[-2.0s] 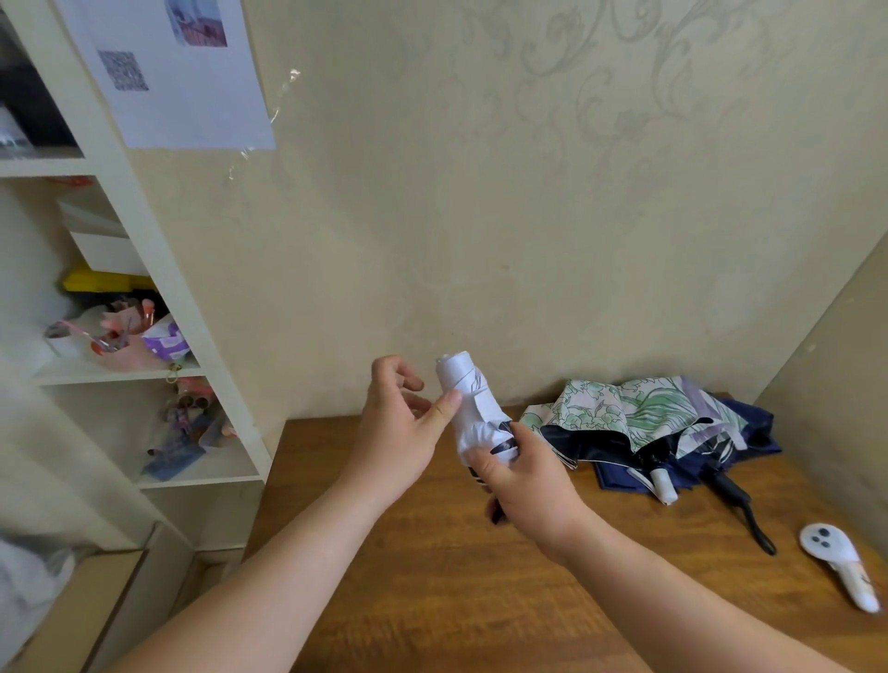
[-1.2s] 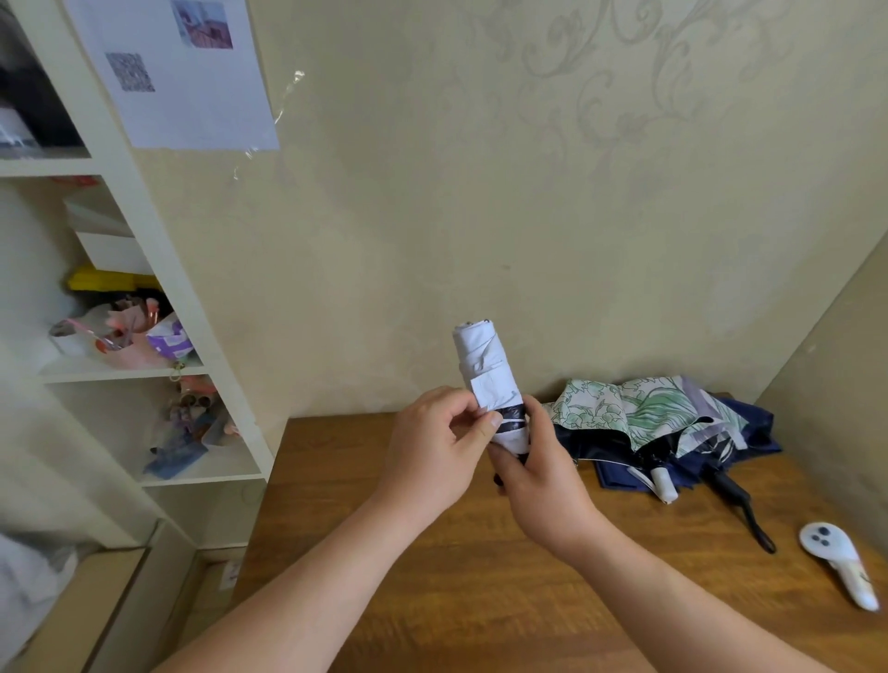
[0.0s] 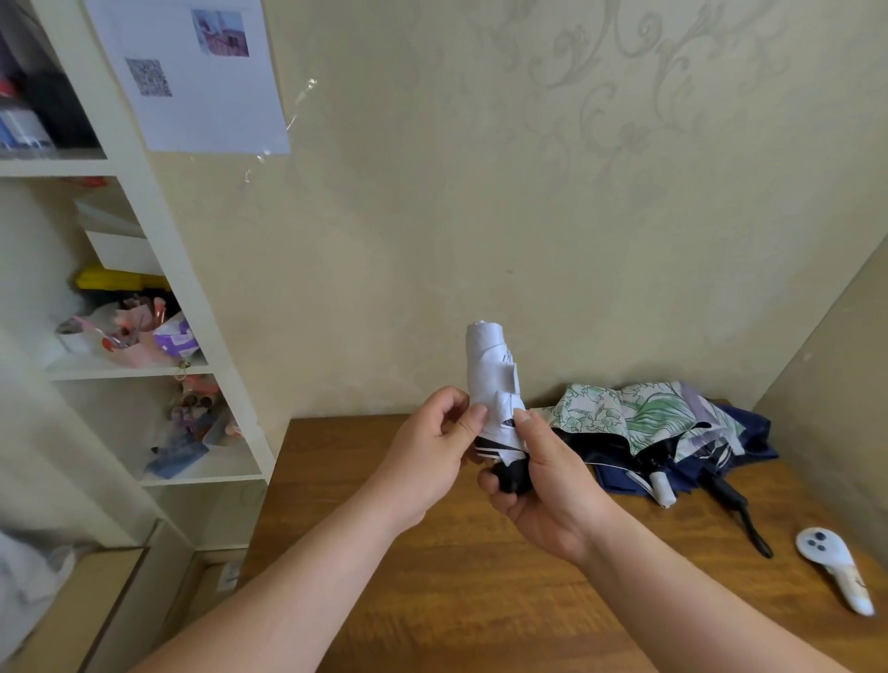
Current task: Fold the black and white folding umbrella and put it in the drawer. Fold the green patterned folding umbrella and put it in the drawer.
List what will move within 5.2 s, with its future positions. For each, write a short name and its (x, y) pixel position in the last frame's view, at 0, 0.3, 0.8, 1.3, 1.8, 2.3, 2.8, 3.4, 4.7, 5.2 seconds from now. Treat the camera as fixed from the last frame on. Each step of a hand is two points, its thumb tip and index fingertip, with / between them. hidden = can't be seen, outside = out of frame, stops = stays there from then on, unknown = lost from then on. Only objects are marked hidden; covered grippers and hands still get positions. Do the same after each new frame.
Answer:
black and white folding umbrella: (497, 397) (496, 405) (492, 429) (573, 454) (858, 602) outside outside outside outside outside
left hand: (485, 401)/(480, 421) (492, 419)/(482, 434) (488, 347)/(497, 347) (591, 401)/(570, 387) (841, 511)/(846, 512) outside outside outside (766, 671)/outside (574, 568)/(589, 574)
right hand: (506, 414)/(481, 424) (508, 406)/(475, 437) (499, 435)/(465, 482) (600, 458)/(568, 461) (863, 624)/(826, 611) outside outside outside outside (709, 593)/(700, 571)

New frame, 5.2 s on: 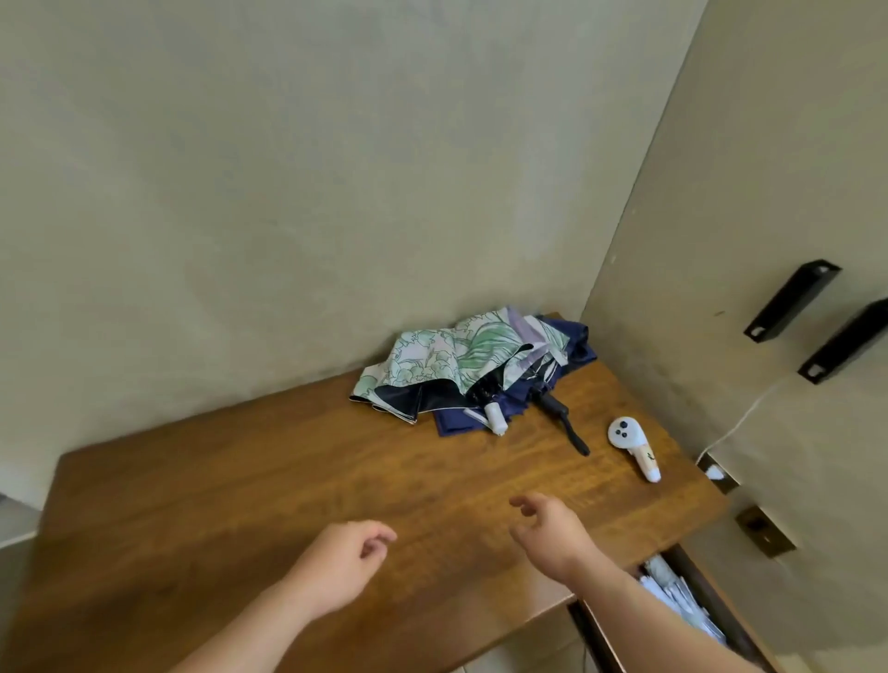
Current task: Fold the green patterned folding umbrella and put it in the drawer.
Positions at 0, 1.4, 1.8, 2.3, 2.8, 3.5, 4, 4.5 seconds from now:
green patterned folding umbrella: (458, 361) (411, 350) (251, 379) (147, 462) (237, 507) (230, 531) (266, 534) (244, 528)
left hand: (382, 546)/(398, 546) (297, 369)/(294, 351) (154, 349)/(184, 343) outside/(70, 394) (31, 415)/(19, 389) (170, 519)/(185, 506) (125, 482)/(137, 465) (137, 523)/(159, 519)
right hand: (513, 525)/(510, 501) (459, 392)/(465, 388) (365, 383)/(358, 363) (296, 399)/(317, 388) (320, 448)/(345, 465) (340, 504)/(345, 513) (335, 539)/(351, 522) (344, 492)/(334, 530)

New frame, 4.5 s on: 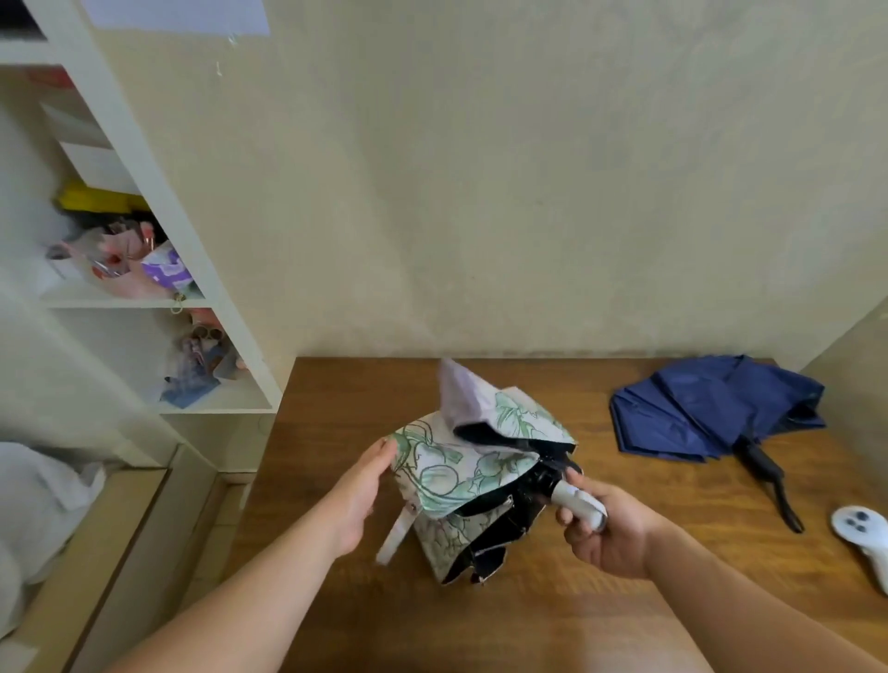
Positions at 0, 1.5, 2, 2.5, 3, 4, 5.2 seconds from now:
green patterned folding umbrella: (479, 472) (491, 471) (450, 487) (479, 482) (495, 448) (489, 418) (492, 417)
left hand: (396, 435)/(396, 436) (486, 340)/(500, 335) (465, 337)/(479, 334) (431, 398)/(419, 385) (484, 481)/(486, 503) (470, 468)/(445, 426) (462, 481)/(465, 471)
right hand: (562, 474)/(545, 505) (550, 501)/(562, 498) (529, 480)/(532, 511) (565, 460)/(565, 464) (577, 422)/(562, 438) (512, 469)/(533, 418) (555, 464)/(536, 438)

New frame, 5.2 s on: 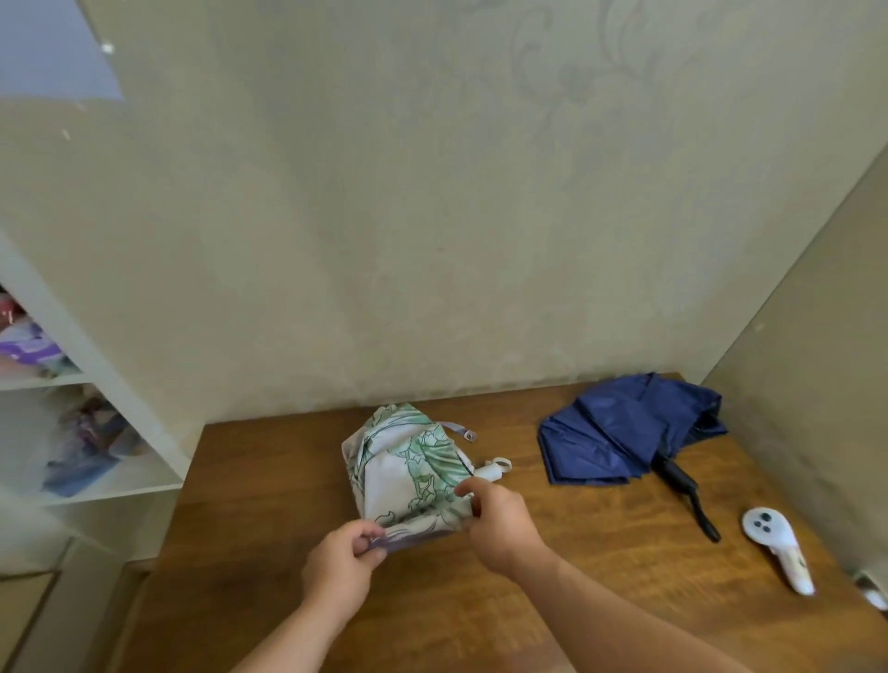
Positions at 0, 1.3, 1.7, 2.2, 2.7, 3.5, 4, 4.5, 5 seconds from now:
green patterned folding umbrella: (409, 475) (419, 500) (421, 508) (422, 518) (423, 515) (420, 515) (420, 514) (418, 514) (414, 510)
left hand: (383, 550)/(384, 539) (407, 629)/(410, 626) (413, 601)/(417, 579) (414, 658)/(396, 643) (398, 618)/(400, 602) (405, 621)/(406, 611) (406, 601)/(388, 564) (401, 592)/(386, 582) (407, 595)/(386, 588)
right hand: (475, 518)/(455, 493) (457, 628)/(428, 563) (469, 587)/(459, 552) (483, 635)/(482, 566) (524, 582)/(511, 560) (474, 625)/(467, 597) (469, 575)/(463, 566) (472, 589)/(481, 577) (421, 594)/(425, 591)

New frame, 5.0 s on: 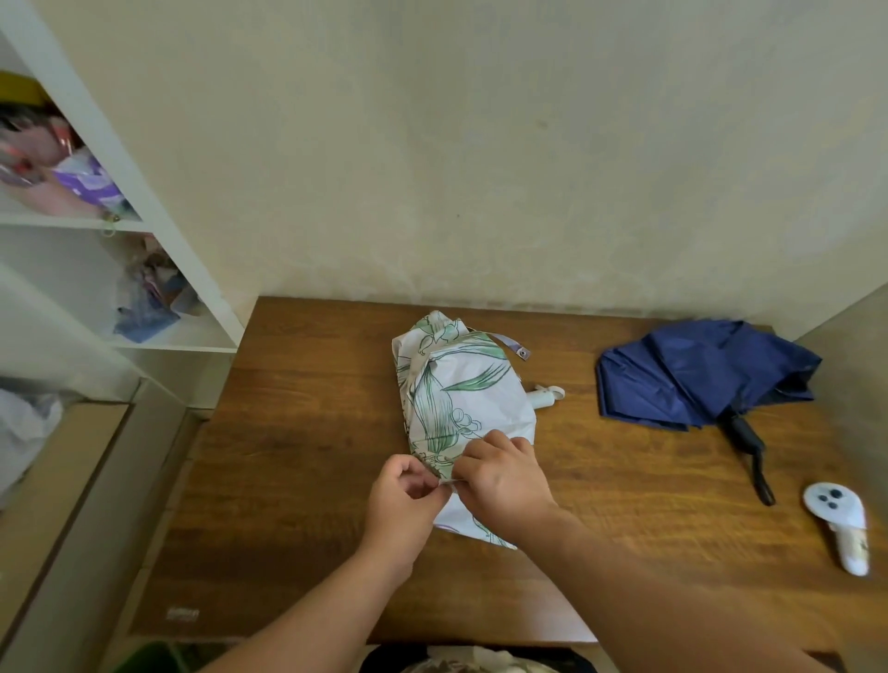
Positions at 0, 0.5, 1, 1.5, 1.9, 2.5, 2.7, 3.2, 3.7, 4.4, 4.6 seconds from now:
left hand: (449, 490)/(429, 480) (425, 434)/(410, 430) (436, 489)/(428, 460) (436, 526)/(427, 519) (436, 529)/(421, 526) (461, 507)/(461, 457) (450, 520)/(440, 480) (402, 485)/(405, 477) (450, 523)/(448, 496) (450, 451)/(439, 461) (447, 452)/(438, 459)
right hand: (461, 492)/(466, 490) (486, 497)/(483, 494) (504, 505)/(500, 508) (516, 526)/(516, 548) (515, 537)/(536, 555) (497, 523)/(508, 454) (505, 527)/(516, 463) (542, 518)/(537, 503) (516, 522)/(514, 524) (514, 418)/(527, 422) (517, 421)/(527, 430)

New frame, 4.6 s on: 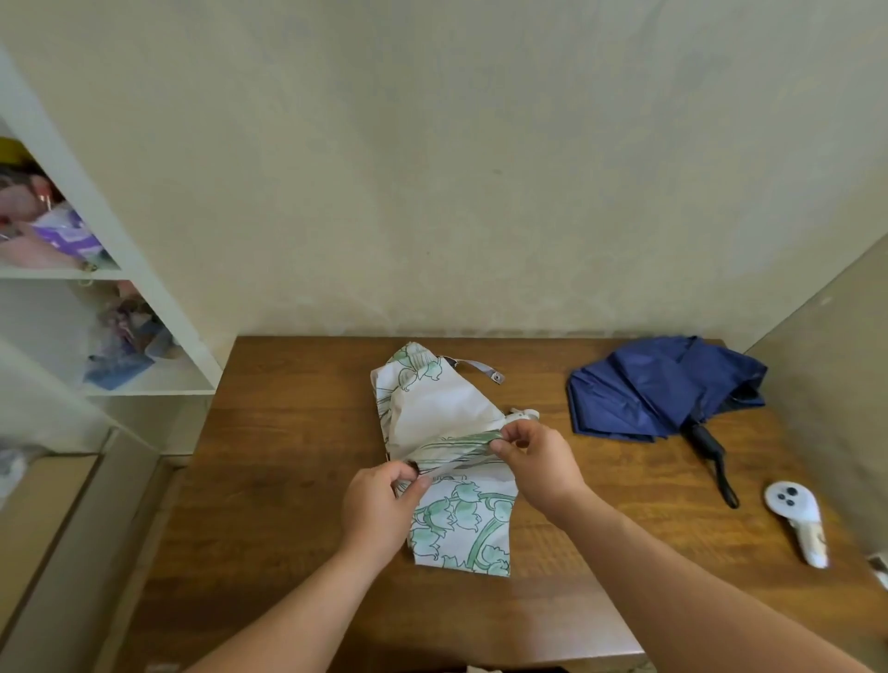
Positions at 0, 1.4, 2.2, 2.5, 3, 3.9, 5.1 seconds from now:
left hand: (428, 476)/(420, 483) (421, 470)/(405, 427) (413, 483)/(410, 459) (407, 500)/(397, 479) (416, 530)/(395, 505) (409, 523)/(413, 525) (417, 549)/(411, 544)
right hand: (492, 440)/(501, 448) (483, 460)/(485, 464) (492, 481)/(494, 500) (491, 522)/(499, 529) (492, 556)/(496, 569) (498, 545)/(505, 562) (498, 553)/(514, 565)

